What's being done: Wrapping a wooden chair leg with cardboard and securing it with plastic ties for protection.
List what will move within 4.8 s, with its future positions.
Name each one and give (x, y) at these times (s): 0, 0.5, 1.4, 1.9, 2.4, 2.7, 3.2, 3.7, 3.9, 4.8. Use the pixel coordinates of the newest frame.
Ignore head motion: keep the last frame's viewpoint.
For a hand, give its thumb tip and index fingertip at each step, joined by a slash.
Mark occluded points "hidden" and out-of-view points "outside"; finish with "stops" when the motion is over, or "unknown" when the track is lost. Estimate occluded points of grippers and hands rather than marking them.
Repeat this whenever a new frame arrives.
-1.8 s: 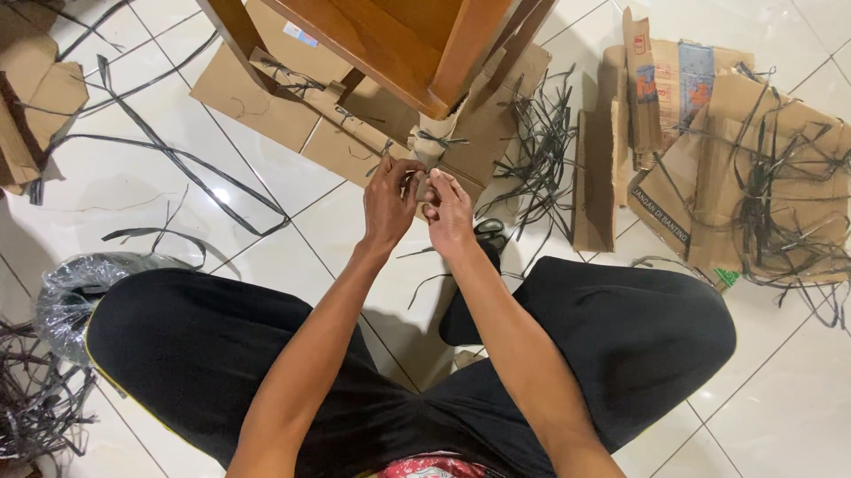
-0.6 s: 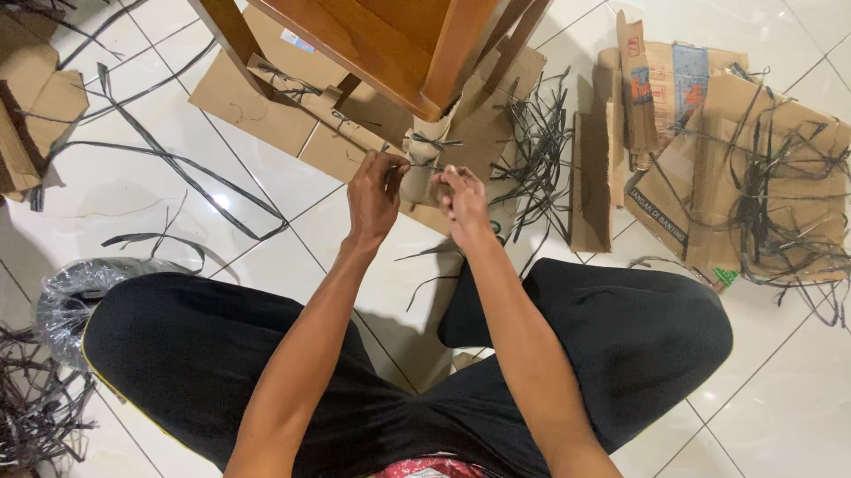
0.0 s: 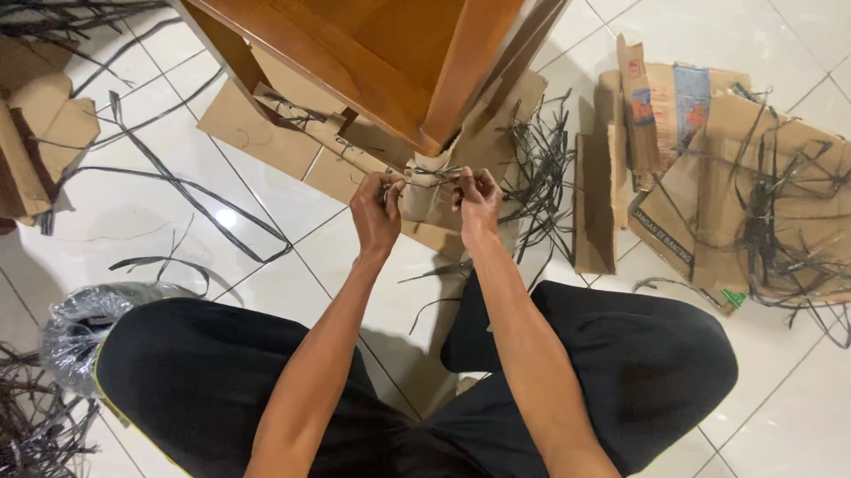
left hand: (403, 179)/(400, 183) (419, 179)/(415, 180) (413, 180)/(413, 186) (427, 188)/(418, 182) (424, 188)/(420, 185) (422, 188)/(419, 186) (411, 187)/(421, 177) (421, 188)/(420, 186) (419, 188)/(418, 186) (419, 190)/(426, 195)
right hand: (468, 166)/(463, 181) (449, 179)/(459, 167) (426, 203)/(418, 209) (438, 199)/(436, 200) (431, 186)/(429, 186) (425, 187)/(422, 186) (423, 194)/(423, 182) (430, 183)/(425, 184) (427, 185)/(426, 187) (443, 179)/(437, 193)

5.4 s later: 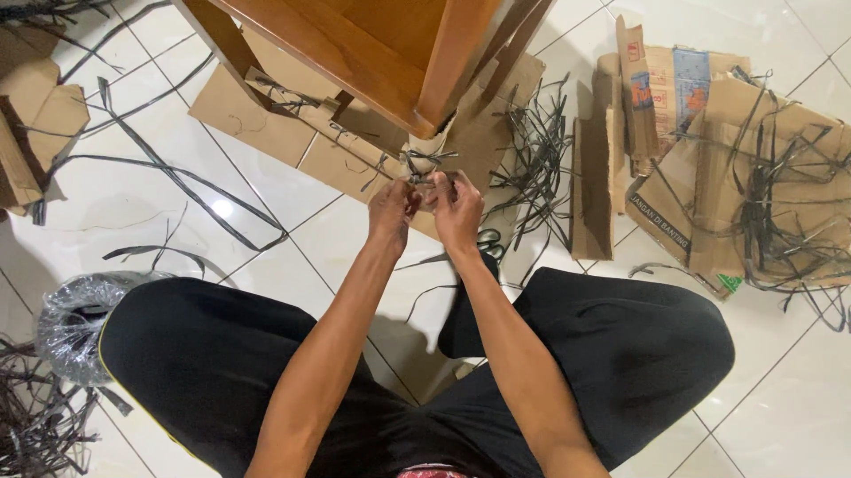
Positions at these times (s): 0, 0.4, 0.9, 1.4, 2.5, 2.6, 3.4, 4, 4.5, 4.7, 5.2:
black plastic tie: hidden hidden hidden (521, 228) (519, 198) (471, 223) (481, 219) (452, 229) (437, 227) (437, 232) (424, 228)
left hand: (414, 183)/(407, 188) (394, 175)/(393, 175) (390, 199)/(390, 195) (397, 215)/(394, 210) (417, 226)/(415, 223) (425, 227)/(427, 229) (430, 241)/(422, 226) (439, 217)/(431, 204) (440, 236)/(428, 207) (421, 220)/(425, 213) (428, 225)/(423, 230)
right hand: (437, 173)/(428, 183) (454, 173)/(443, 186) (497, 239)/(498, 245) (512, 245)/(509, 241) (505, 223)/(496, 227) (444, 240)/(437, 251) (473, 223)/(481, 222) (476, 218)/(492, 214) (465, 236)/(479, 253) (476, 244)/(481, 250) (450, 224)/(444, 230)

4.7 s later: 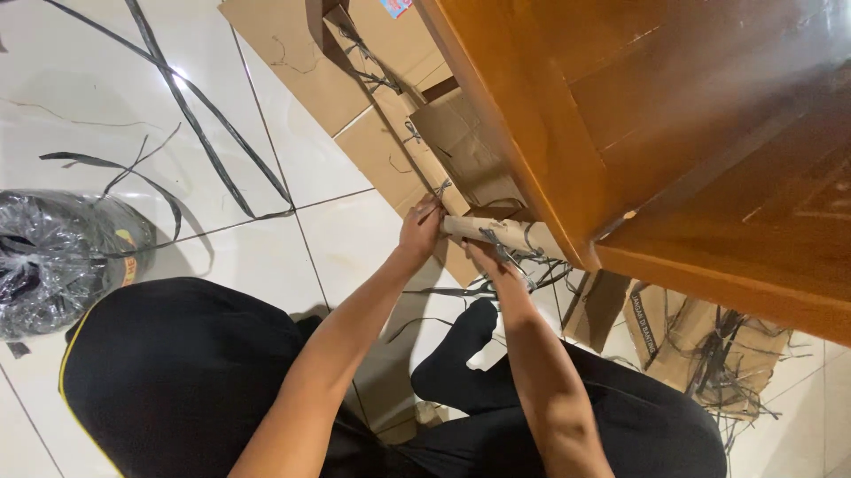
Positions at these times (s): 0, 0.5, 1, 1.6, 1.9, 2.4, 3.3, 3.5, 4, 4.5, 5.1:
left hand: (439, 216)/(445, 209) (434, 215)/(425, 216) (434, 213)/(430, 217) (433, 207)/(431, 213) (430, 210)/(426, 216) (434, 209)/(426, 215) (441, 219)/(437, 230) (437, 219)/(432, 230) (448, 221)/(432, 226) (430, 216)/(414, 223) (430, 217)/(416, 223)
right hand: (466, 243)/(467, 248) (467, 231)/(460, 237) (441, 247)/(438, 233) (430, 228)/(425, 230) (438, 220)/(431, 230) (428, 241)/(426, 244) (453, 231)/(444, 232) (450, 224)/(447, 221) (463, 221)/(461, 226) (471, 206)/(466, 212) (456, 228)/(459, 220)

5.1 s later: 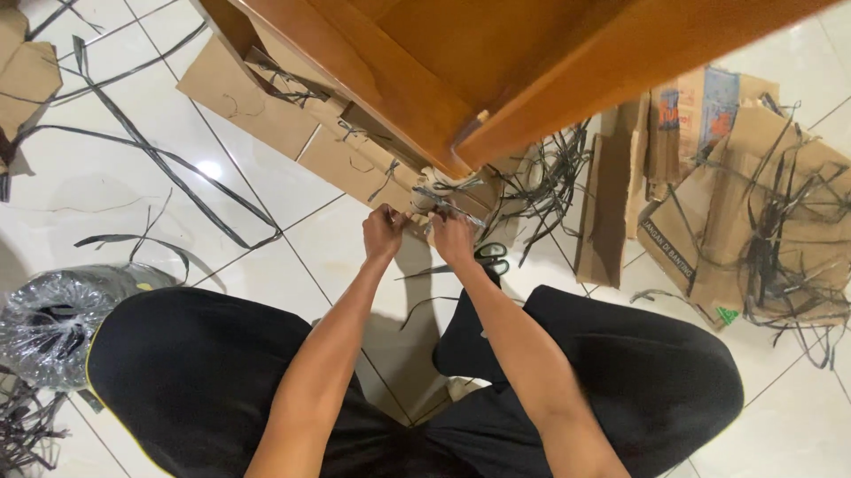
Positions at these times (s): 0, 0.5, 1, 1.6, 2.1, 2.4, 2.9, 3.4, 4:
left hand: (408, 214)/(397, 223) (409, 208)/(404, 213) (401, 203)/(396, 207) (405, 205)/(399, 207) (406, 207)/(403, 213) (406, 205)/(403, 207) (407, 203)/(407, 204) (407, 207)/(404, 207) (396, 193)/(394, 211)
right hand: (434, 217)/(438, 210) (425, 210)/(422, 220) (410, 217)/(402, 222) (423, 207)/(426, 209) (419, 205)/(423, 203) (418, 212)/(417, 205) (416, 202)/(417, 207) (416, 202)/(417, 213) (431, 208)/(432, 213)

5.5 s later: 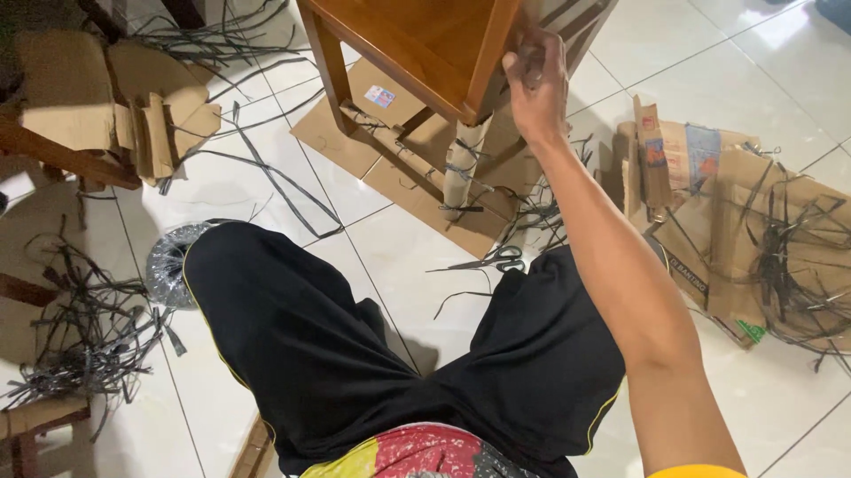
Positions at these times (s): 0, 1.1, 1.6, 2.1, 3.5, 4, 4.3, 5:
wooden chair: (432, 66) (432, 57) (452, 76) (488, 85) (489, 93) (485, 93) (476, 92) (441, 83)
left hand: (381, 455)/(372, 451) (480, 66)/(488, 60) (335, 9)/(308, 2) (325, 17)/(308, 21) (361, 67)/(350, 69) (342, 78)/(344, 77) (344, 86)/(346, 84) (388, 41)/(392, 36)
right hand: (504, 51)/(524, 29) (473, 80)/(505, 32) (468, 108)/(539, 77) (501, 123)/(565, 83) (621, 80)/(672, 96) (503, 82)/(542, 107) (498, 57)/(542, 87) (518, 66)/(547, 77)

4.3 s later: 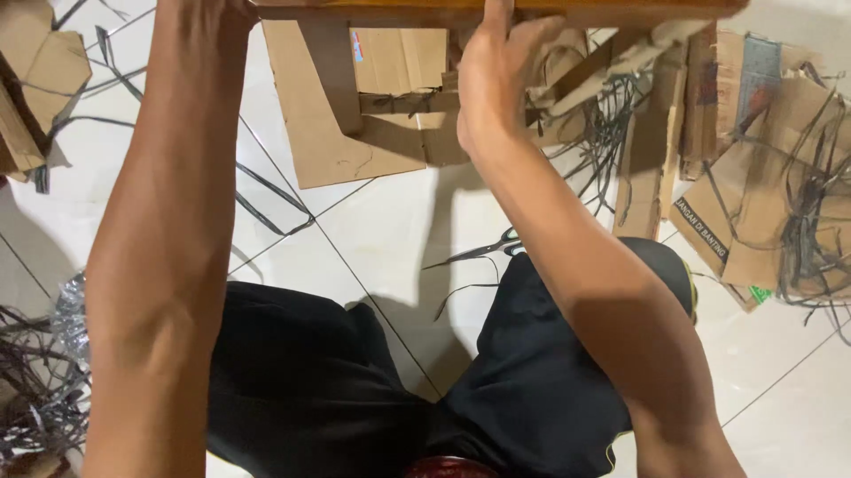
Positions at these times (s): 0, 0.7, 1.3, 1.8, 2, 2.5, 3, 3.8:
wooden chair: (459, 33) (405, 25) (381, 4) (446, 54) (442, 48) (414, 66) (432, 78) (432, 78)
folded cardboard strip: (672, 153) (672, 153) (672, 153) (672, 153) (658, 183) (748, 231) hidden (391, 208)
left hand: (230, 24)/(232, 10) outside (323, 44)/(314, 26) (297, 83)/(305, 42) (291, 85)/(296, 59) (321, 86)/(316, 70) (488, 349)/(500, 256) (400, 174)/(373, 147)
right hand: outside/(561, 18) outside (527, 3)/outside (602, 193)/(618, 189) (569, 237)/(571, 237) (714, 226)/(716, 218) (565, 238)/(578, 255) (490, 127)/(461, 151)

